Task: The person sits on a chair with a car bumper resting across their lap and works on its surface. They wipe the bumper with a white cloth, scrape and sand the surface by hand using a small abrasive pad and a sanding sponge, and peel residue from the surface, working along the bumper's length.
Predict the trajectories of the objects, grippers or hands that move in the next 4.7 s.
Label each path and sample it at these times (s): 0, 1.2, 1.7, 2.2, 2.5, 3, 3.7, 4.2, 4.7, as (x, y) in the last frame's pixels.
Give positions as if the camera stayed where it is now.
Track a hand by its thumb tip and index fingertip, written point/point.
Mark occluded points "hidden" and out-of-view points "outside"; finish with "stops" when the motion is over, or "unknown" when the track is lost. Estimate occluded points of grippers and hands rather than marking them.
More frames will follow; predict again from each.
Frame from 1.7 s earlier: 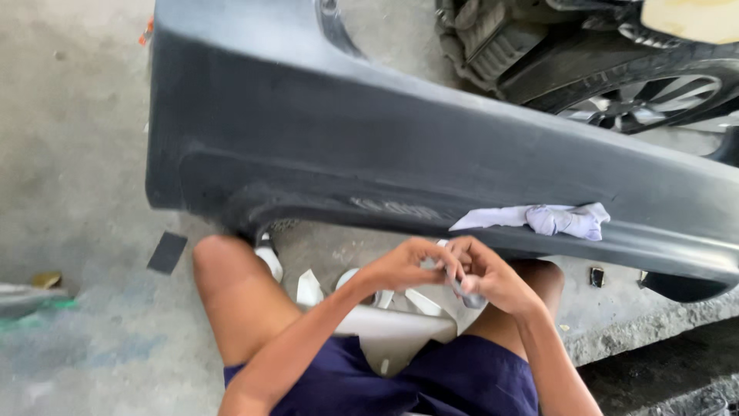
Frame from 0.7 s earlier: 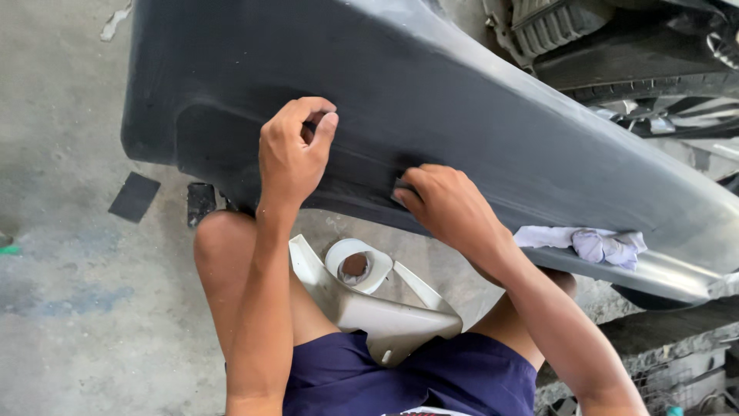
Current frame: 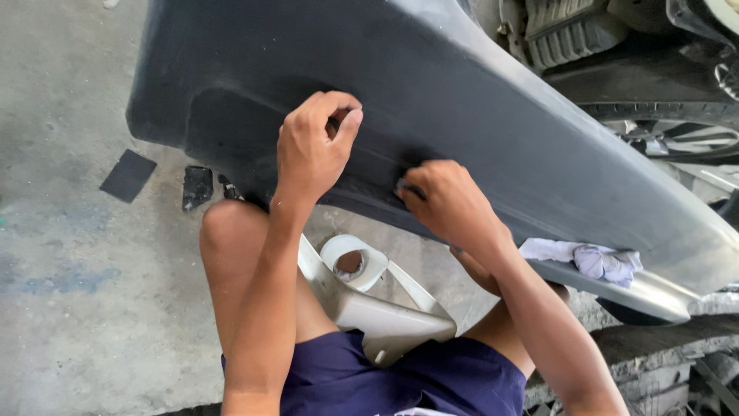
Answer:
gray and yellow sandpaper sheet: (404, 187) (414, 195) (424, 201) (424, 202) (433, 202) (437, 205) (430, 204) (438, 214) (468, 234)
left hand: (358, 111)/(354, 107) (356, 105)/(356, 106) (349, 100)/(354, 98) (349, 99)/(352, 98) (349, 97)/(352, 96) (343, 100)/(345, 101) (342, 98)/(344, 98) (336, 99)/(340, 98) (334, 96)/(338, 96)
right hand: (410, 200)/(417, 196) (424, 202)/(425, 200) (421, 207)/(418, 202) (421, 205)/(431, 203) (428, 209)/(434, 202) (439, 215)/(440, 207) (435, 213)/(434, 205) (443, 226)/(438, 214) (466, 241)/(457, 229)

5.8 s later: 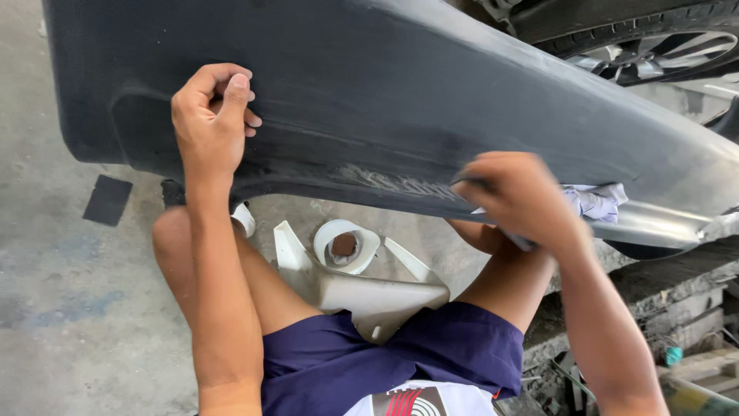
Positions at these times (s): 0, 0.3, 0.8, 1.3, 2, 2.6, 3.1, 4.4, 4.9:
white cloth: (596, 202) (596, 202) (584, 199) (290, 145) (151, 73) hidden (451, 142) (445, 186) (167, 160)
gray and yellow sandpaper sheet: (491, 202) (582, 264) (580, 301) (544, 301) (538, 300) (511, 284) (509, 288) (584, 305) (608, 258)
left hand: (245, 73)/(252, 78) (434, 159)/(437, 156) (559, 205)/(565, 185) (263, 154)/(271, 129) (121, 99)/(97, 86) (133, 134)/outside (383, 164)/(368, 150) (385, 193)/(411, 182) (166, 108)/(156, 106)
right hand: (462, 194)/(468, 185) (599, 237)/(595, 241) (612, 290)/(597, 288) (571, 283)/(561, 284) (563, 289)/(555, 291) (531, 267)/(526, 267) (530, 272)/(525, 268) (616, 311)/(609, 301) (592, 251)/(622, 241)

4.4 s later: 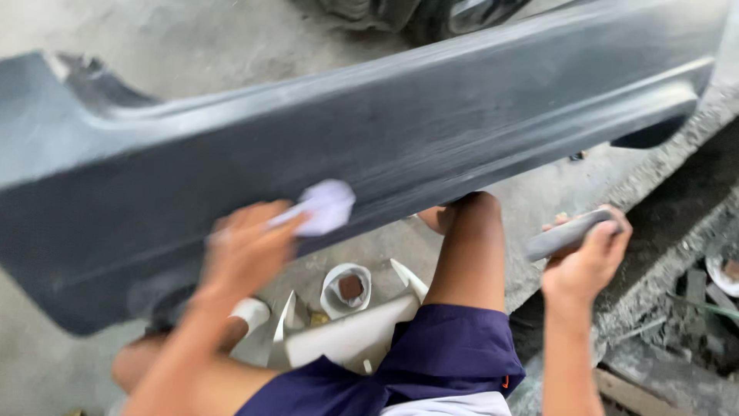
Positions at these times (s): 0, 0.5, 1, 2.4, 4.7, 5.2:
white cloth: (321, 208) (91, 311) (122, 278) (100, 246) hidden hidden
gray and yellow sandpaper sheet: (570, 235) (578, 168) (590, 132) (482, 166) (371, 177) (608, 121)
left hand: (283, 240)/(300, 218) (86, 272)/(85, 273) (84, 268)/(101, 270) (113, 265)/(96, 258) unknown
right hand: (606, 224)/(598, 216) (554, 172)/(583, 142) (571, 141)/(596, 120) (474, 185)/(458, 167) (387, 195)/(381, 186) (626, 127)/(609, 117)

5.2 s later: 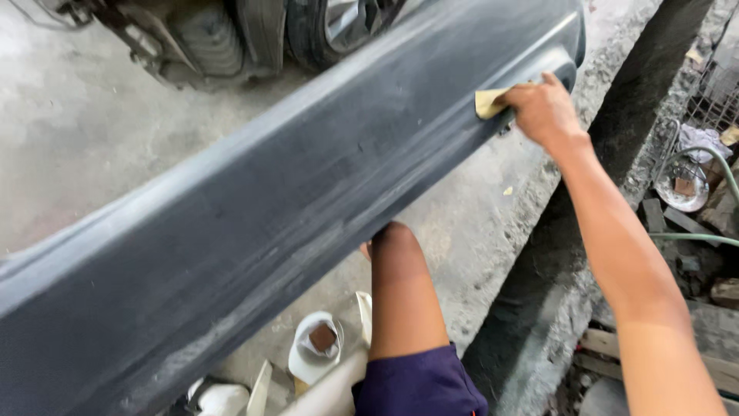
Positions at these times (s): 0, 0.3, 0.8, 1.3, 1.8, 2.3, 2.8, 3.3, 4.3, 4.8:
gray and yellow sandpaper sheet: (494, 103) (297, 252) (355, 207) (399, 178) (303, 249) (103, 404) outside (287, 249) (105, 392) (233, 294)
right hand: (512, 104)/(494, 99) (335, 254)/(328, 252) (369, 221)/(349, 212) (400, 189)/(378, 181) (319, 268)/(285, 264) (151, 390)/(100, 403) outside (304, 284)/(275, 272) (138, 403)/(121, 399) (254, 310)/(239, 299)

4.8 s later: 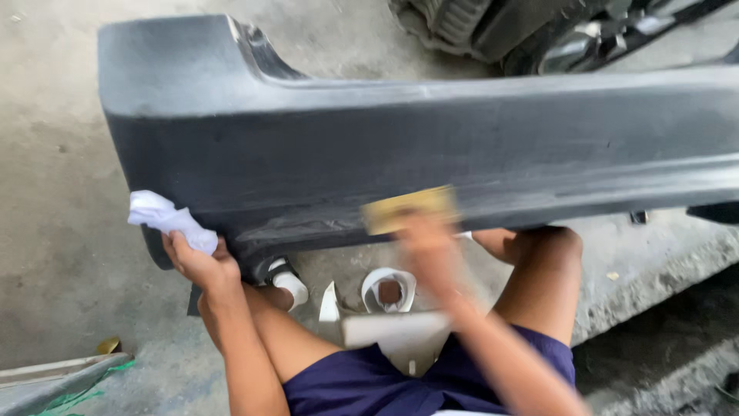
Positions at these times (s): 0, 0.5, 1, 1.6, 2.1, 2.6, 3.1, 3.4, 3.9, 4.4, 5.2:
white cloth: (171, 221) (179, 223) (193, 247) hidden hidden (204, 239) (180, 237) (195, 213) (364, 212) outside (90, 271)
gray and yellow sandpaper sheet: (409, 209) (582, 187) (462, 202) (508, 198) (594, 189) (695, 180) (324, 218) (492, 183) (534, 222) (637, 339) (610, 280)
left hand: (163, 228)/(157, 212) (158, 229)/(158, 207) (173, 227)/(155, 219) (507, 185)/(498, 165) (596, 179)/(590, 158) (164, 217)/(165, 198) (148, 226)/(161, 205) (186, 213)/(173, 197) (338, 218)/(345, 200) outside (95, 257)/(88, 238)
right hand: (417, 232)/(410, 217) (576, 203)/(565, 196) (482, 232)/(474, 221) (523, 225)/(519, 215) (595, 209)/(591, 200) (691, 190)/(685, 187) (325, 237)/(316, 221) (508, 204)/(495, 193) (543, 240)/(546, 235) (674, 346)/(671, 326) (639, 290)/(637, 271)

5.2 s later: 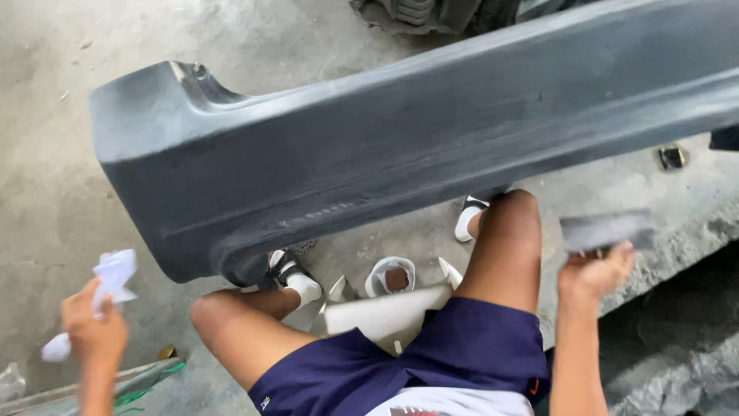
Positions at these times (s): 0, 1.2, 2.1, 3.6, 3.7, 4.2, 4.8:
white cloth: (112, 281) (272, 208) hidden hidden (252, 149) (252, 149) hidden
gray and yellow sandpaper sheet: (606, 231) (561, 220) (588, 17) (229, 124) (244, 137) (234, 127) (205, 96)
left hand: (125, 272)/(119, 258) (264, 224)/(258, 210) (354, 313)/(369, 298) (193, 93)/(191, 93) stops
right hand: (638, 237)/(635, 216) (590, 225)/(586, 208) (598, 10)/(598, 24) (231, 143)/(229, 132) (244, 151)/(238, 138) (227, 136)/(219, 119) (208, 103)/(202, 90)

